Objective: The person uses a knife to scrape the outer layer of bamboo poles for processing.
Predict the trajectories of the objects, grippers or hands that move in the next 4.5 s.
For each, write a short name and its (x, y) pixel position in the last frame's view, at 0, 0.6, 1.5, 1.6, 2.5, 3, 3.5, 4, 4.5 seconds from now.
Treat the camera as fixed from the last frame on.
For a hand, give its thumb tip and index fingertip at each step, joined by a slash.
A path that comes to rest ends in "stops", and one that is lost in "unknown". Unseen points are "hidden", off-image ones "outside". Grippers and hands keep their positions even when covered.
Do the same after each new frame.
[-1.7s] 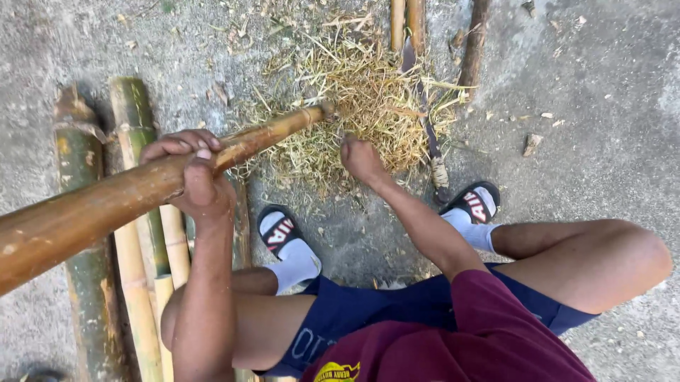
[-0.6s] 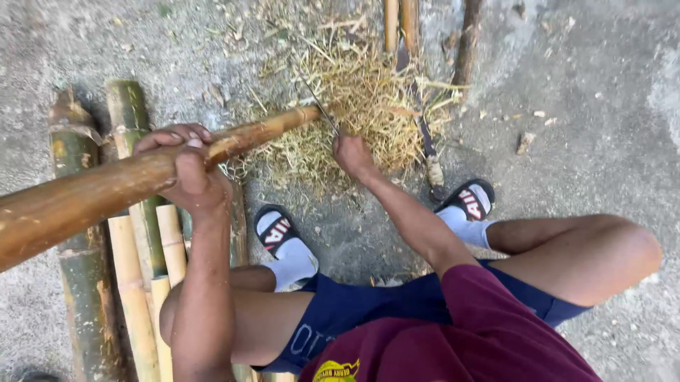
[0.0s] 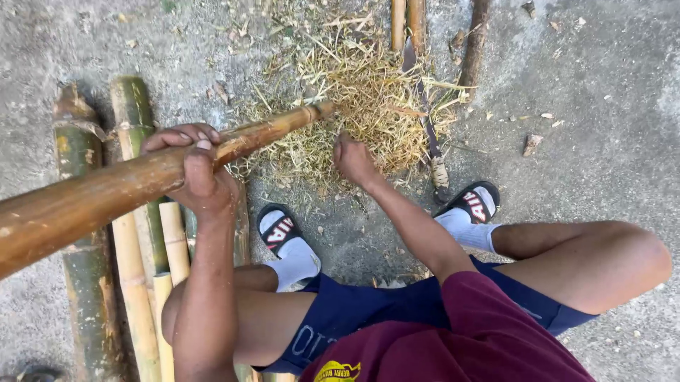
scraping knife: (327, 110) (338, 115) (338, 116) (340, 119) (337, 116) (335, 115) (338, 116) (309, 112) (309, 117)
right hand: (346, 144)/(339, 141) (356, 145)/(353, 149) (355, 147)/(352, 146) (354, 145)/(352, 144) (352, 141)/(349, 147) (348, 141)/(346, 147) (349, 148)/(347, 148) (332, 149)/(329, 154) (334, 151)/(331, 154)

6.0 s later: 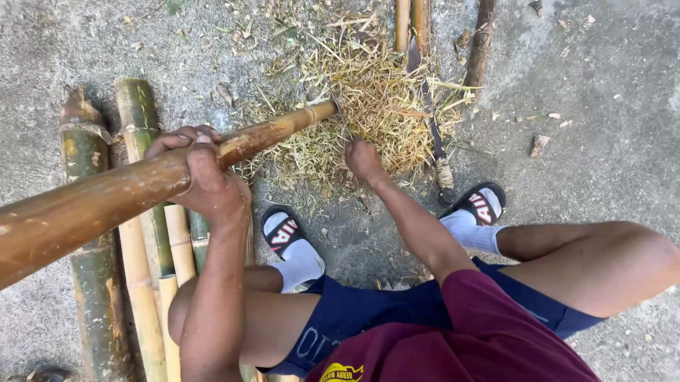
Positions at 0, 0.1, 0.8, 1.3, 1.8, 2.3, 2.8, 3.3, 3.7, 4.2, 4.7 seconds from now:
scraping knife: (339, 111) (336, 114) (332, 113) (339, 113) (345, 115) (347, 117) (343, 113) (342, 111) (337, 115) (322, 108) (345, 112)
left hand: (202, 146)/(176, 140) (201, 145)/(174, 142) (198, 148)/(171, 144) (195, 143)/(169, 141) (219, 141)/(179, 127) (220, 153)/(195, 148) (210, 151)/(185, 145) (219, 153)/(193, 146) (214, 150)/(186, 147) (208, 149)/(184, 142) (209, 154)/(183, 146)

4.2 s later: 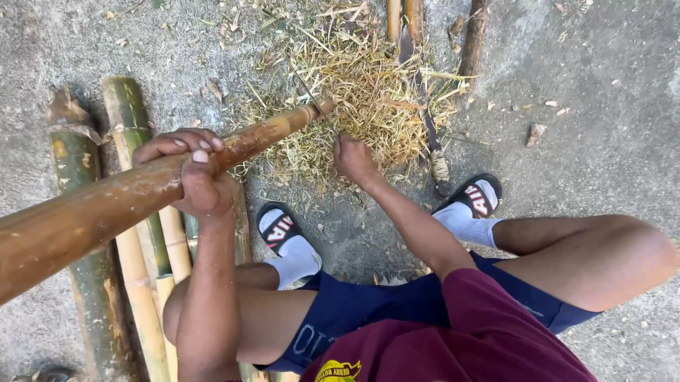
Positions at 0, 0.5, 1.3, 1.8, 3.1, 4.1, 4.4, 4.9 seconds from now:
scraping knife: (316, 105) (339, 109) (309, 115) (316, 118) (327, 116) (315, 115) (326, 119) (336, 113)
left hand: (195, 155)/(170, 147) (197, 159)/(169, 152) (186, 151)/(158, 146) (187, 152)/(159, 147) (182, 141)/(154, 147) (178, 140)/(153, 147) (178, 135)/(152, 147) (180, 134)/(155, 147)
right hand: (339, 146)/(338, 151) (353, 144)/(355, 145) (339, 151)/(337, 153) (339, 147)/(338, 151) (345, 148)/(343, 152) (340, 152)/(336, 154) (347, 152)/(344, 156) (348, 143)/(347, 144)

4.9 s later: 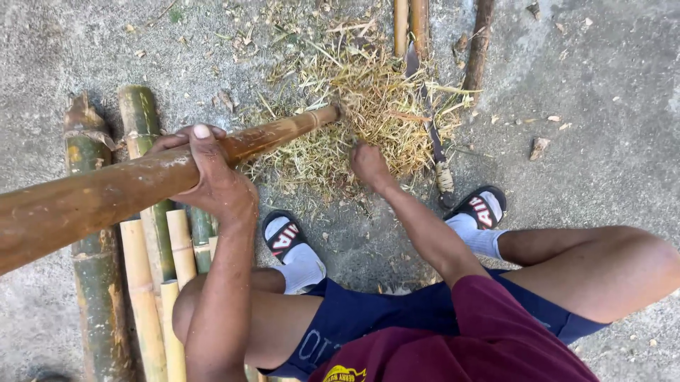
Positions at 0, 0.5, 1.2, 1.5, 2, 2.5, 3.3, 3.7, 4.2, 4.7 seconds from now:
brown bamboo pole: (204, 158) (205, 154) (219, 164) (222, 171) (217, 167) (213, 170) stops
scraping knife: (344, 117) (334, 117) (359, 121) (327, 125) (323, 117) (314, 113) (320, 120) (331, 117) (343, 121) (324, 123)
left hand: (200, 129)/(175, 141) (194, 128)/(175, 137) (240, 143)/(212, 139) (236, 152)/(212, 149) (219, 156)/(196, 147) (218, 159)/(195, 154) (213, 158)/(186, 153) (212, 162)/(191, 156) (219, 159)/(195, 159) (220, 163)/(197, 156)
right hand: (356, 147)/(355, 148) (351, 151)/(349, 155) (373, 162)/(372, 154) (350, 159)/(350, 163) (350, 154)/(347, 158) (348, 154)/(344, 157) (348, 160)/(343, 163) (356, 152)/(353, 155) (360, 151)/(360, 151) (353, 152)/(348, 155)

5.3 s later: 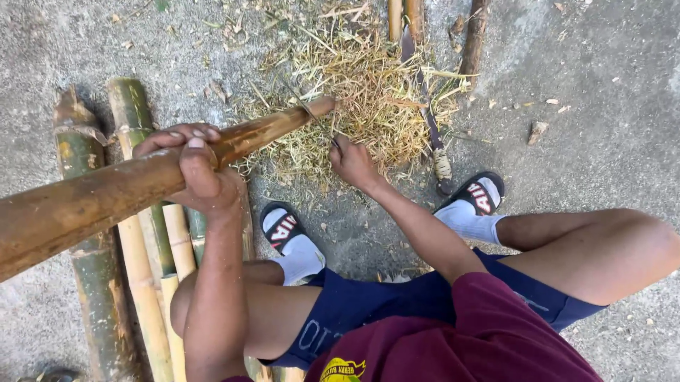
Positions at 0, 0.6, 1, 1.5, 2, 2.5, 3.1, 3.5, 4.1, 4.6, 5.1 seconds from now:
brown bamboo pole: (195, 160) (195, 156) (198, 157) (192, 151) (191, 150) (198, 148) (205, 147) (209, 147) (208, 141) (213, 140) (215, 140)
scraping knife: (310, 114) (313, 112) (332, 118) (328, 117) (338, 120) (336, 117) (322, 120) (340, 120) (333, 121) (319, 119) (319, 118)
left hand: (193, 144)/(166, 140) (190, 140)/(160, 136) (195, 139)/(166, 138) (187, 130)/(159, 130) (179, 120)/(164, 128) (186, 127)/(169, 128) (194, 137)/(171, 133) (203, 140)/(174, 128) (208, 132)/(186, 125) (212, 133)/(156, 126) (214, 131)/(158, 131)
right hand: (339, 148)/(334, 148) (341, 146)/(337, 150) (347, 142)/(345, 145) (347, 151)/(344, 155) (346, 149)/(345, 153) (348, 147)/(346, 151) (341, 154)/(339, 157) (353, 145)/(352, 148) (349, 153)/(345, 154) (337, 140)/(336, 142) (342, 149)/(338, 153)

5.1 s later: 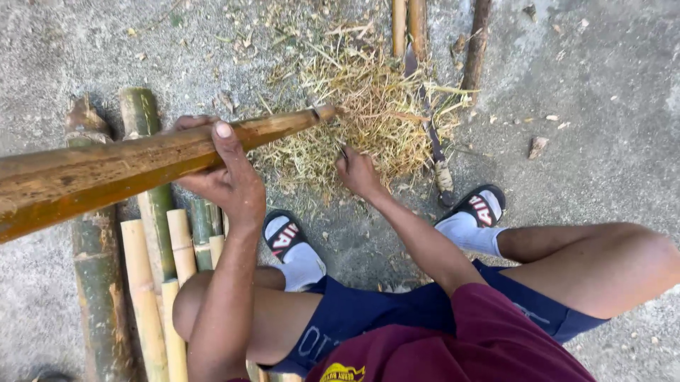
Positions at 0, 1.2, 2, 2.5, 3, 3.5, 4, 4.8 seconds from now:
brown bamboo pole: (223, 141) (226, 143) (220, 142) (135, 177) (154, 213) (114, 233) (102, 232) (251, 187)
scraping knife: (324, 123) (337, 124) (345, 123) (366, 140) (381, 123) (320, 138) (302, 155) (328, 154)
pile of bamboo shavings: (357, 114) (357, 114) (357, 114) (357, 114) (339, 116) (309, 138) (316, 143) (343, 165)
left hand: (222, 132)/(169, 132) (225, 130)/(180, 132) (219, 132)/(167, 133) (53, 172)/(38, 160) (125, 207)/(75, 216) (81, 224)/(20, 243) (65, 231)/(8, 247) (178, 211)/(146, 207)
right hand: (346, 154)/(342, 158) (355, 155)/(347, 159) (354, 154)/(355, 158) (378, 177)/(380, 179) (374, 159)/(380, 150) (342, 178)/(339, 162) (331, 194)/(330, 181) (346, 186)/(345, 173)

